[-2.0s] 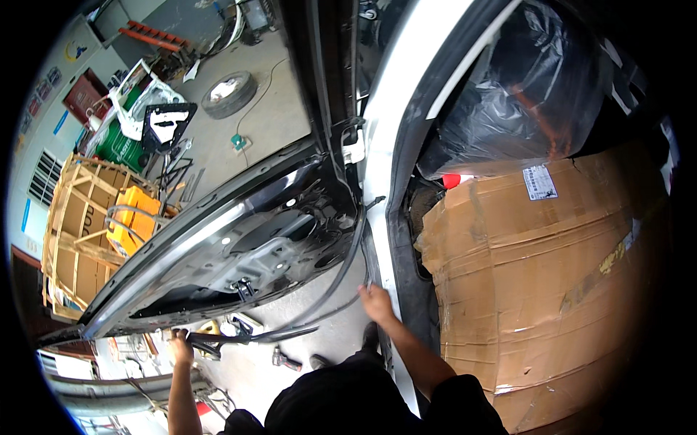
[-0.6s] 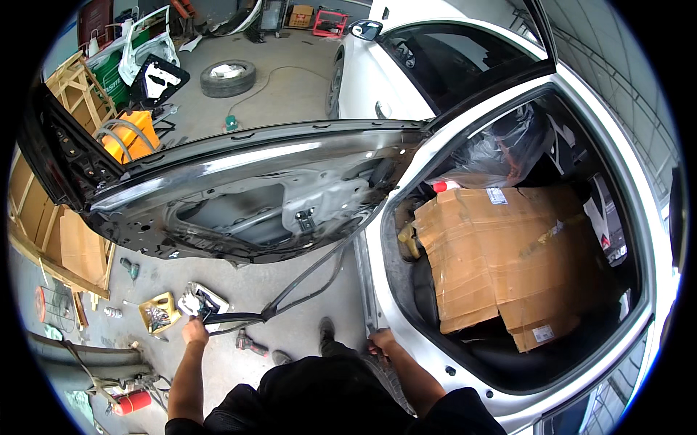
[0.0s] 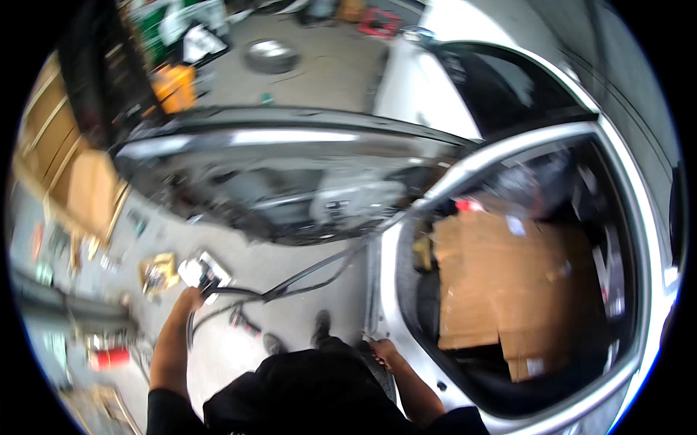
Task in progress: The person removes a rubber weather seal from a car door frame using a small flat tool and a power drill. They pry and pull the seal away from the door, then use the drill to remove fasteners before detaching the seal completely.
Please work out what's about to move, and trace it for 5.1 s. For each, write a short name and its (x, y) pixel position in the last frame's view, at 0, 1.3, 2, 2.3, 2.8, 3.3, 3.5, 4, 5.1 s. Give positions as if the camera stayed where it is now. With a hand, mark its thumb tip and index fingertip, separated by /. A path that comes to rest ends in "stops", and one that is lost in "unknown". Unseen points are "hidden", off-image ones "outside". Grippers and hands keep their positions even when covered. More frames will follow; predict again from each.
black rubber weather seal: (268, 296) (279, 315) (246, 283) (244, 267) stops
small blue-handled flat screwdriver: hidden (258, 305) (250, 424) (221, 414) (140, 362) (131, 290) (132, 290) (144, 295) (134, 291)
metal socket driver handle: hidden hidden hidden hidden hidden (153, 284) (151, 280) (152, 297) (123, 284)
thin metal pry tool: hidden hidden (234, 272) (194, 283) (157, 276) hidden hidden hidden hidden
left hand: (207, 296)/(204, 290) (257, 319)/(259, 311) (255, 419)/(260, 417) (219, 412)/(225, 410) (141, 360)/(146, 361) (132, 287)/(133, 285) (133, 288)/(135, 287) (137, 283)/(140, 284) (125, 280)/(130, 286)
right hand: (370, 341)/(372, 351) (268, 310)/(270, 320) (244, 275)/(246, 274) (201, 293)/(204, 294) (159, 284)/(164, 287) (151, 285)/(157, 280) (151, 282)/(157, 281) (149, 303)/(150, 298) (162, 278)/(162, 266)

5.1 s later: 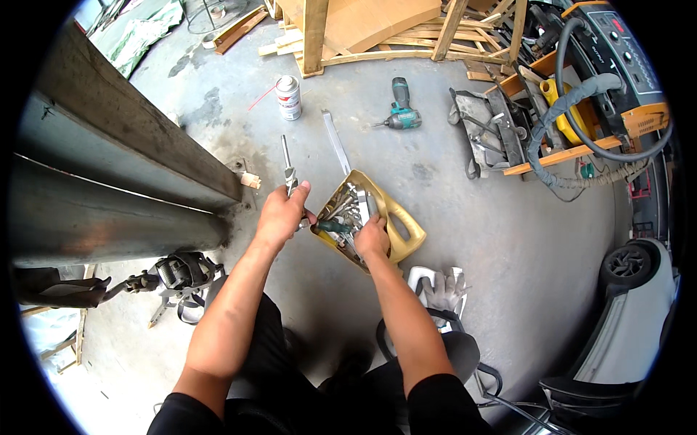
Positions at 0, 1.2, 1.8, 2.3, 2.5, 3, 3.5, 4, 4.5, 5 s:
small blue-handled flat screwdriver: (302, 223) hidden (350, 239) (357, 245) (354, 251) (327, 206) (280, 182) (267, 169) (304, 175) (227, 258)
metal socket driver handle: (290, 177) (302, 186) (364, 231) (368, 236) (366, 237) (341, 205) (325, 234) (356, 231) (352, 212) (352, 212)
small metal socket bit: hidden hidden (402, 188) (402, 198) (394, 206) (340, 156) (304, 186) (291, 172) (323, 178) (236, 252)
left hand: (307, 182)/(302, 199) (318, 195)/(315, 213) (370, 245)/(364, 255) (376, 251)/(369, 260) (369, 260)/(354, 260) (349, 206)/(354, 228) (295, 167)/(305, 184) (282, 157)/(292, 168) (331, 178)/(329, 186) (245, 255)/(238, 256)
right hand: (358, 230)/(377, 214) (356, 214)/(362, 215) (405, 182)/(396, 175) (412, 183)/(406, 181) (400, 189)/(394, 189) (351, 220)/(343, 230) (327, 256)/(336, 252) (356, 248)/(368, 266) (412, 172)/(422, 160) (408, 144)/(404, 123)

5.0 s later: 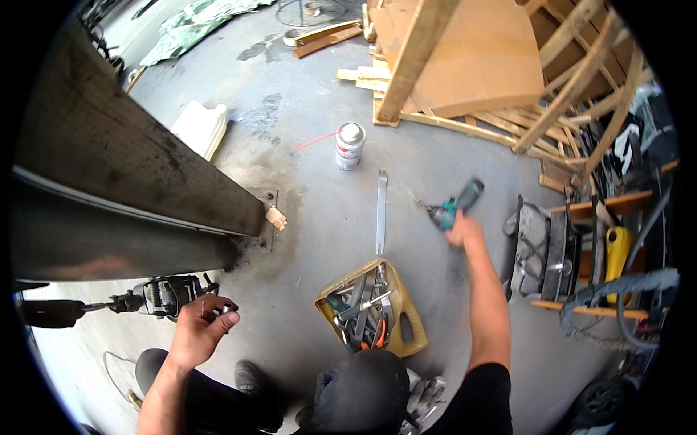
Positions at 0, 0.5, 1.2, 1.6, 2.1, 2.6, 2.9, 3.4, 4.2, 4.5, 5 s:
small blue-handled flat screwdriver: (218, 311) (262, 295) hidden hidden hidden hidden hidden hidden hidden hidden hidden
teal cordless drill: (452, 209) (439, 253) hidden hidden hidden hidden hidden hidden hidden hidden hidden
left hand: (236, 318)/(230, 311) (279, 300)/(278, 309) unknown
right hand: (453, 237)/(458, 212) (434, 261)/(450, 254) unknown

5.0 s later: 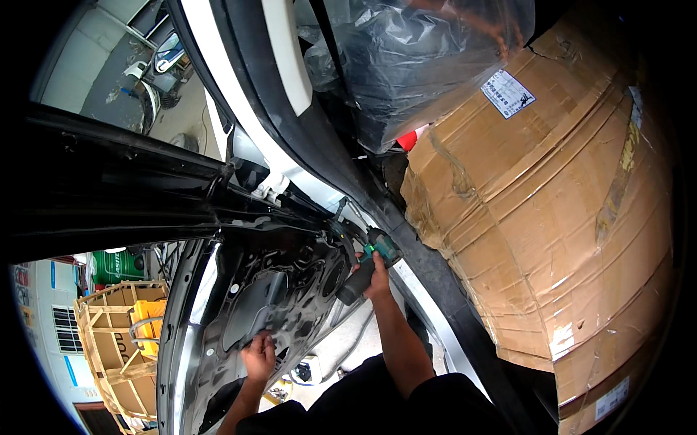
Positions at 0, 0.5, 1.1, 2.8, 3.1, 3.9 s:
small blue-handled flat screwdriver: (265, 343) (255, 343) (250, 339) hidden hidden (222, 317)
teal cordless drill: (372, 256) (375, 255) (443, 311) (411, 385) hidden hidden
small metal socket bit: (351, 203) (352, 206) (421, 285) (428, 397) hidden hidden
left hand: (272, 341)/(270, 335) (261, 337)/(262, 338) (256, 333)/(240, 311) unknown
right hand: (376, 252)/(366, 251) (381, 252)/(368, 251) (436, 312)/(437, 308) (406, 383)/(416, 386) (414, 363)/(416, 364) (405, 220)/(403, 224)

